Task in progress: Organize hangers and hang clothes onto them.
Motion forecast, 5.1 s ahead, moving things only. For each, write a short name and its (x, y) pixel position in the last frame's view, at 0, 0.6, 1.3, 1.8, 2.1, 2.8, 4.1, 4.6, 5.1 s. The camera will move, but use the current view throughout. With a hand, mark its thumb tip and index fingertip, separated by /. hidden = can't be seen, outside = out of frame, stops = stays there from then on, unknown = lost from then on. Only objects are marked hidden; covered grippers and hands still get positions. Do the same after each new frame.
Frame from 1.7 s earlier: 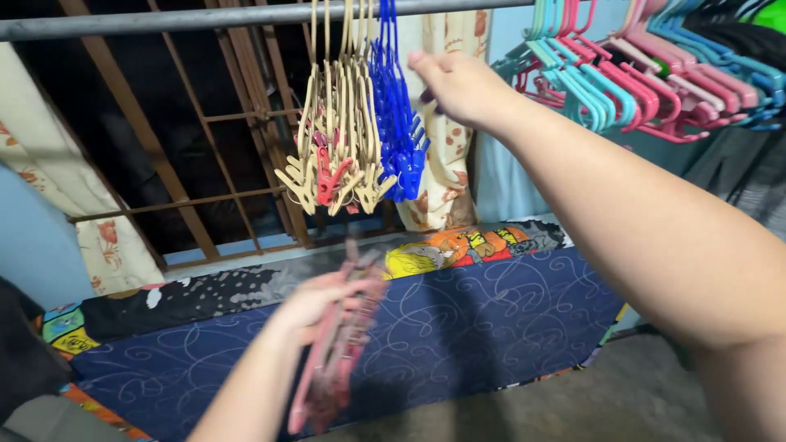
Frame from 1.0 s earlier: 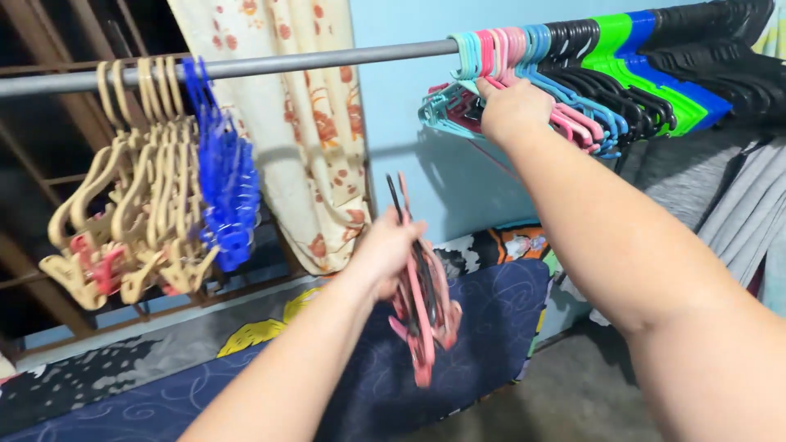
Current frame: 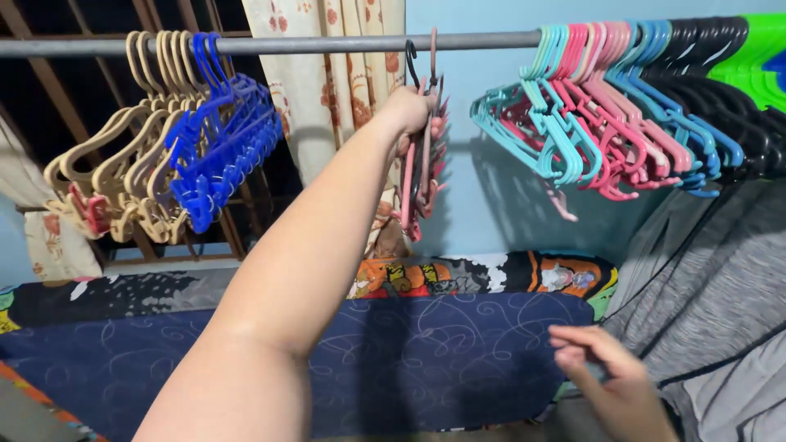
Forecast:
bunch of beige clip hangers: (120, 160) (120, 160) (120, 160) (120, 160) (120, 160) (120, 160) (465, 145) (456, 136) hidden
bunch of blue clip hangers: (224, 145) (224, 145) (224, 145) (224, 145) (224, 145) (224, 145) (542, 126) (547, 118) hidden
pink clip hanger with black hook: (413, 166) (395, 158) (376, 176) (486, 315) (519, 271) (559, 133) (632, 107) hidden hidden
left hand: (437, 100)/(440, 104) (407, 79)/(413, 76) (379, 117)/(371, 91) (472, 247)/(463, 231) (513, 260)/(513, 228) (210, 275)/(224, 263) (391, 112)/(398, 88) (428, 285)/(419, 244) unknown
right hand: (564, 362)/(557, 335) (503, 387)/(493, 367) (503, 440)/(498, 423) (481, 293)/(477, 270) (532, 279)/(530, 274) (563, 83)/(549, 100) (649, 374)/(664, 347) (674, 312)/(735, 265) outside

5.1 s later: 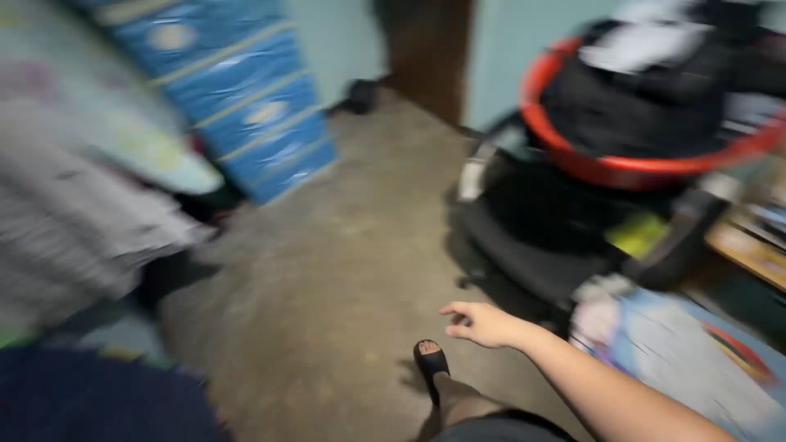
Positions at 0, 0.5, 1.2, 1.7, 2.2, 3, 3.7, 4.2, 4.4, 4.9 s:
black trousers with white pockets: (645, 80) (645, 80) (615, 64) (596, 60) (532, 192) (436, 389) (453, 400) (451, 382) (420, 357) (396, 309)
right hand: (449, 331)/(442, 313) (565, 279)/(555, 264) (621, 164)/(632, 167) (626, 175)/(636, 178) (643, 166)/(649, 167) (393, 314)/(386, 306) (460, 335)/(440, 312) (505, 263)/(496, 254) (458, 225)/(455, 232) (464, 241)/(449, 253)

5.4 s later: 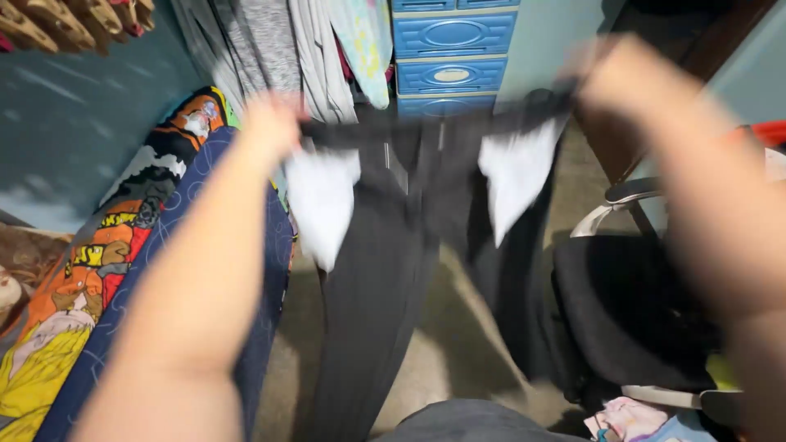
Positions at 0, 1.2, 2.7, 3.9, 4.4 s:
black trousers with white pockets: (424, 215) (412, 285) hidden (328, 227) (318, 196)
black plastic hanger: hidden hidden hidden outside (231, 11)
left hand: (289, 130)/(295, 120) (356, 294)/(368, 289) unknown
right hand: (560, 202)/(541, 177) (453, 175)/(445, 183) outside outside (392, 85)/(390, 90)

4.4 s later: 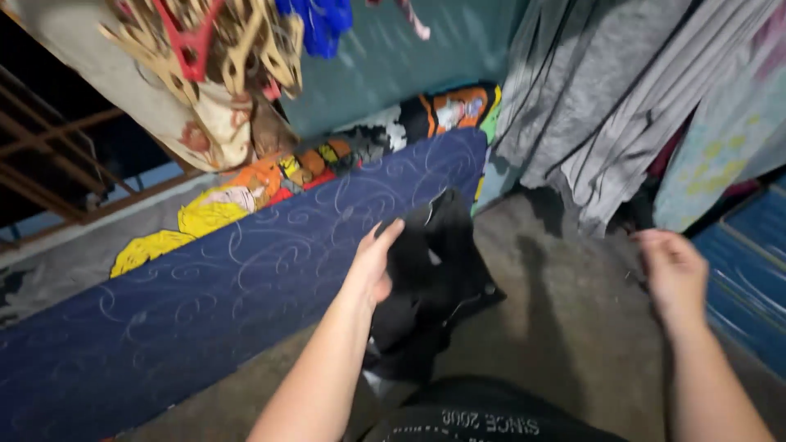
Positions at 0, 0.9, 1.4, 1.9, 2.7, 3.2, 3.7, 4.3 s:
black trousers with white pockets: (427, 282) (394, 295) (311, 308) (279, 346) (330, 376) (262, 376) (263, 348) (199, 305)
black plastic hanger: (524, 60) (353, 294) (291, 326) (252, 369) (401, 294) (296, 315) (240, 299) (120, 180)
left hand: (400, 224)/(400, 219) (339, 238)/(345, 240) (267, 247)/(269, 247) (249, 254)/(264, 263) (190, 312)/(192, 303) (190, 340)/(170, 343) (90, 329)/(71, 314) outside
right hand: (649, 239)/(640, 241) (428, 307)/(432, 308) (369, 331)/(377, 339) (329, 354)/(348, 358) (488, 325)/(514, 338) (410, 363)/(444, 339) (401, 326)/(398, 310) (211, 252)/(241, 234)

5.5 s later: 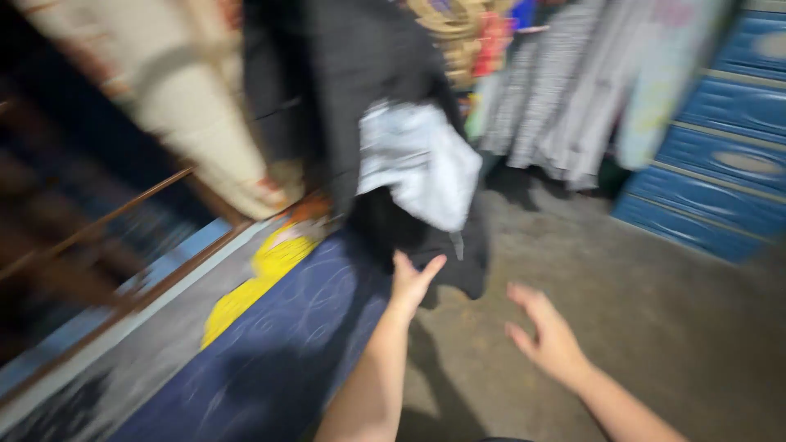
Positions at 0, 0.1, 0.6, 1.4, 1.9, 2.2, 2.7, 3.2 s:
black shorts with white print: hidden hidden outside outside outside outside outside (757, 397)
left hand: (440, 257)/(405, 242) (442, 262)/(423, 265) unknown
right hand: (507, 329)/(511, 291) (528, 366)/(527, 326) (701, 435)/(716, 406) outside outside outside outside outside

